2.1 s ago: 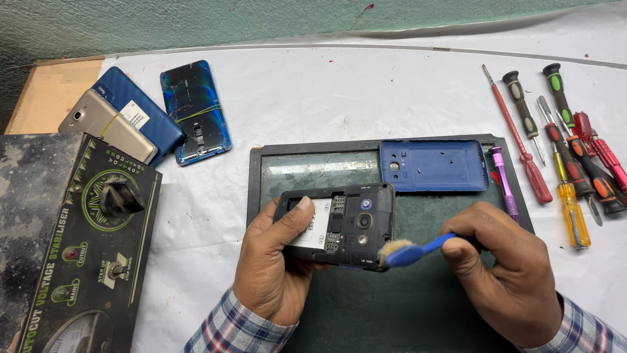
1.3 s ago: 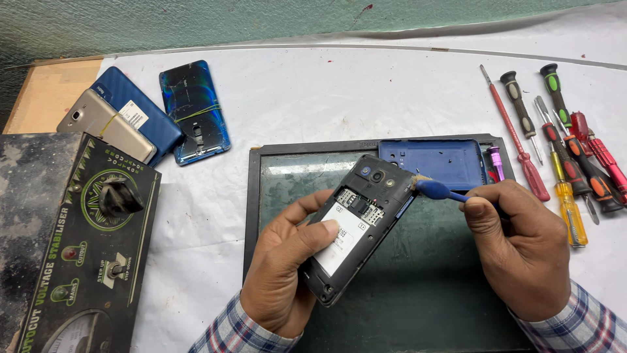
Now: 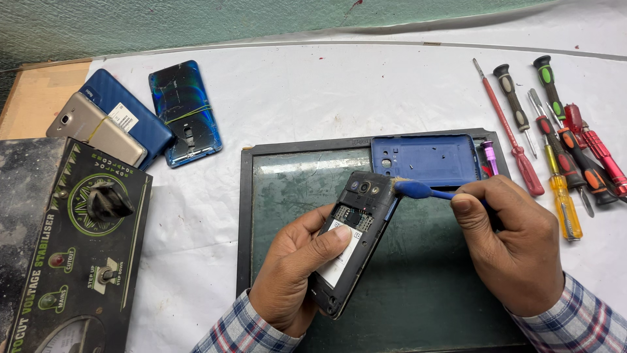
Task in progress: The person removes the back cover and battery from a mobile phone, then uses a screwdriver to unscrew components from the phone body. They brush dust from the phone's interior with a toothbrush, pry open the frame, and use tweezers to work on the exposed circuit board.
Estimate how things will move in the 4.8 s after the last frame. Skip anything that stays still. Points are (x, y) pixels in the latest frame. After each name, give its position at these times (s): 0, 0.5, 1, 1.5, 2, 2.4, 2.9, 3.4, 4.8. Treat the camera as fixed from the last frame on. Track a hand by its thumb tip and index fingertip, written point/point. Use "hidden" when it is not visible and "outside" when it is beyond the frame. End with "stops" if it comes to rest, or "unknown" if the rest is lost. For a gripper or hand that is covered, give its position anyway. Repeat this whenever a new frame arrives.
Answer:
blue toothbrush: (458, 197) (460, 196) (452, 207) (433, 232) (422, 247) (445, 216) (415, 259) (435, 230) (437, 227)
right hand: (454, 198)/(455, 202) (457, 198)/(460, 202) (450, 207)/(455, 211) (425, 235)/(433, 230) (414, 255)/(426, 247) (435, 218)/(445, 216) (406, 271)/(418, 256) (426, 237)/(437, 228) (428, 232)/(438, 226)

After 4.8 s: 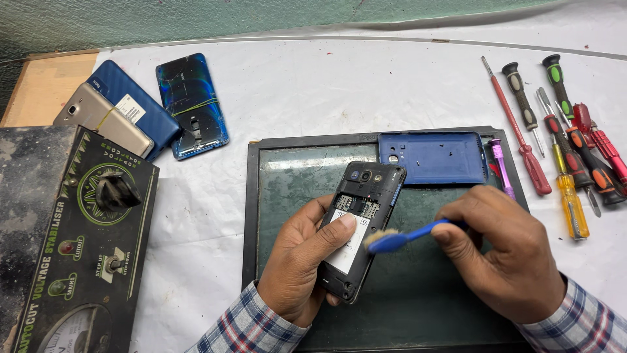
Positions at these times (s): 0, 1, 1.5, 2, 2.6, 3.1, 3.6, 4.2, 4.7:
black phone without back cover: (360, 228) (359, 227) (358, 227) (349, 217) (338, 202) (337, 209) (339, 211) stops
blue toothbrush: (441, 226) (423, 255) (439, 227) (424, 249) (439, 232) (458, 209) (430, 235) (434, 232) (459, 203)
left hand: (347, 215)/(358, 205) (345, 213)/(354, 204) (346, 212)/(355, 203) (337, 205)/(347, 200) (323, 207)/(335, 196) (341, 214)/(340, 199) (340, 215)/(346, 203) (340, 215)/(342, 202) (345, 219)/(346, 205)
right hand: (432, 230)/(442, 224) (415, 264)/(427, 251) (430, 231)/(440, 227) (413, 257)/(426, 247) (427, 239)/(441, 225) (449, 214)/(459, 206) (419, 247)/(431, 230) (423, 243)/(438, 224) (449, 206)/(459, 200)

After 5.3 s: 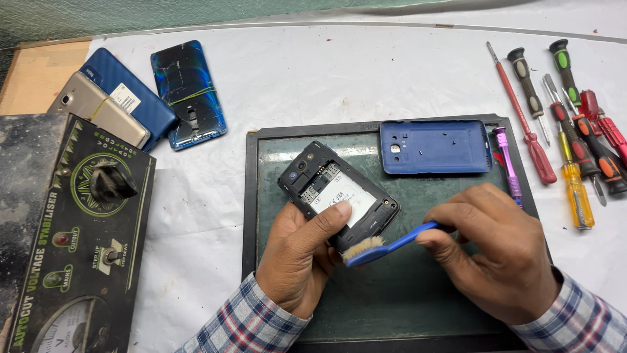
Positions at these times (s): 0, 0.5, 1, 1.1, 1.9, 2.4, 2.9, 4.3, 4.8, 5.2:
blue toothbrush: (429, 227) (429, 235) (462, 200) (455, 207) (429, 233) (455, 208) (436, 226) (442, 222) (423, 239) (462, 202)
right hand: (418, 237)/(432, 220) (413, 244)/(433, 221) (445, 207)/(463, 196) (438, 214)/(455, 201) (409, 245)/(432, 221) (439, 213)/(458, 199) (419, 234)/(441, 214) (425, 227)/(447, 208) (403, 247)/(428, 222) (448, 202)/(469, 189)

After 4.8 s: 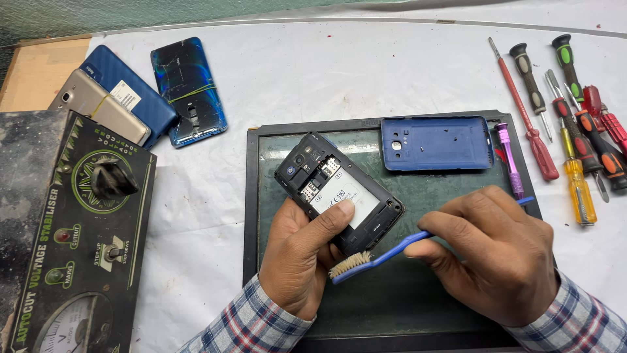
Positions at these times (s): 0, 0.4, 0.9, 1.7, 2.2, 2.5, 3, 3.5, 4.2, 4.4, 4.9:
black phone without back cover: (339, 195) (337, 195) (395, 250) (380, 272) (377, 214) (384, 220) (385, 224) (396, 232) stops
blue toothbrush: (424, 235) (462, 199) (494, 134) (490, 124) (494, 119) (477, 109) (420, 81) stops
blue phone back cover: (436, 143) (436, 143) (436, 143) (436, 143) (436, 143) (436, 143) (436, 143) (436, 143) (436, 147) (440, 131) (439, 130)
left hand: (344, 204)/(342, 190) (343, 202)/(343, 192) (393, 259)/(399, 214) (367, 225)/(398, 239) (347, 220)/(349, 199) (353, 227)/(340, 160) (374, 256)/(349, 176) (376, 264)/(352, 190) (378, 271)/(348, 195) (381, 270)/(349, 188) (381, 267)/(353, 184)
right hand: (405, 244)/(429, 219) (449, 199)/(471, 186) (518, 144)/(517, 135) (505, 138)/(513, 122) (517, 130)/(525, 112) (503, 113)/(501, 104) (438, 83)/(435, 80) (593, 78)/(591, 72) (494, 161)/(516, 171) (496, 165)/(517, 171) (506, 156)/(522, 155)

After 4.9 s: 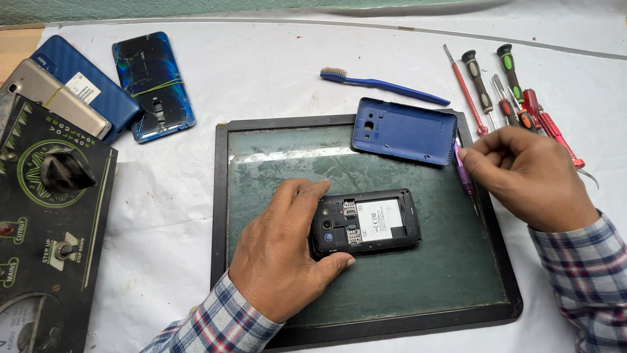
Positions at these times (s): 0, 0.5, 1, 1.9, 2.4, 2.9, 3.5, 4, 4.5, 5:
black phone without back cover: (365, 223) (365, 223) (365, 223) (365, 223) (369, 224) (376, 227) (397, 231) (395, 231) (399, 227) (398, 226)
blue phone back cover: (405, 132) (403, 133) (352, 104) (324, 90) stops
left hand: (352, 263)/(324, 183) (353, 261)/(326, 183) (361, 265)/(335, 186) (361, 270)/(338, 190) (358, 265)/(334, 184) (351, 276)/(331, 184) (350, 260)/(343, 174) (346, 240)/(344, 175) (335, 216)/(345, 173) (336, 214)/(348, 172)
right hand: (464, 156)/(478, 155) (427, 170)/(430, 105) (382, 133)/(377, 73) (370, 115)/(357, 55) (410, 256)/(396, 172) (399, 273)/(392, 185) (409, 284)/(396, 196) (415, 279)/(395, 202) (416, 270)/(403, 200) (416, 274)/(409, 199)

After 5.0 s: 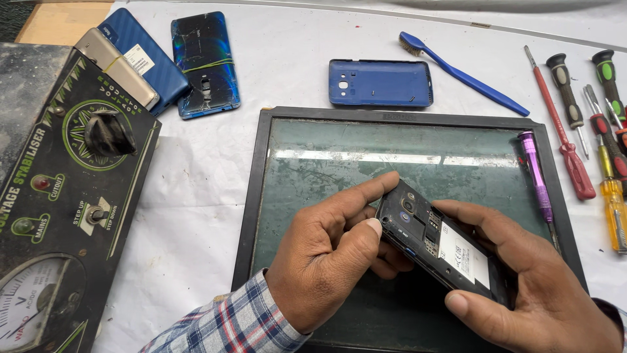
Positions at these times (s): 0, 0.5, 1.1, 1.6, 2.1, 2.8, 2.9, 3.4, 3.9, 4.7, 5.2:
black phone without back cover: (445, 245) (443, 243) (436, 239) (437, 241) (457, 235) (467, 240) (468, 240) (466, 248) (466, 249) (441, 200) (454, 204)
left hand: (374, 222)/(391, 178) (375, 216)/(392, 181) (389, 230)/(396, 175) (380, 220)/(394, 171) (383, 227)/(394, 164) (399, 241)/(405, 170) (399, 241)/(403, 173) (395, 236)/(410, 184) (397, 220)/(412, 189) (405, 221)/(390, 193) (406, 230)/(409, 200)
right hand: (455, 303)/(453, 218) (448, 302)/(452, 217) (437, 297)/(445, 218) (439, 291)/(444, 215) (449, 290)/(453, 197) (469, 291)/(461, 202) (469, 291)/(461, 202) (465, 302)/(455, 207) (466, 304)/(454, 208) (459, 254)/(519, 150) (458, 274)/(505, 158)

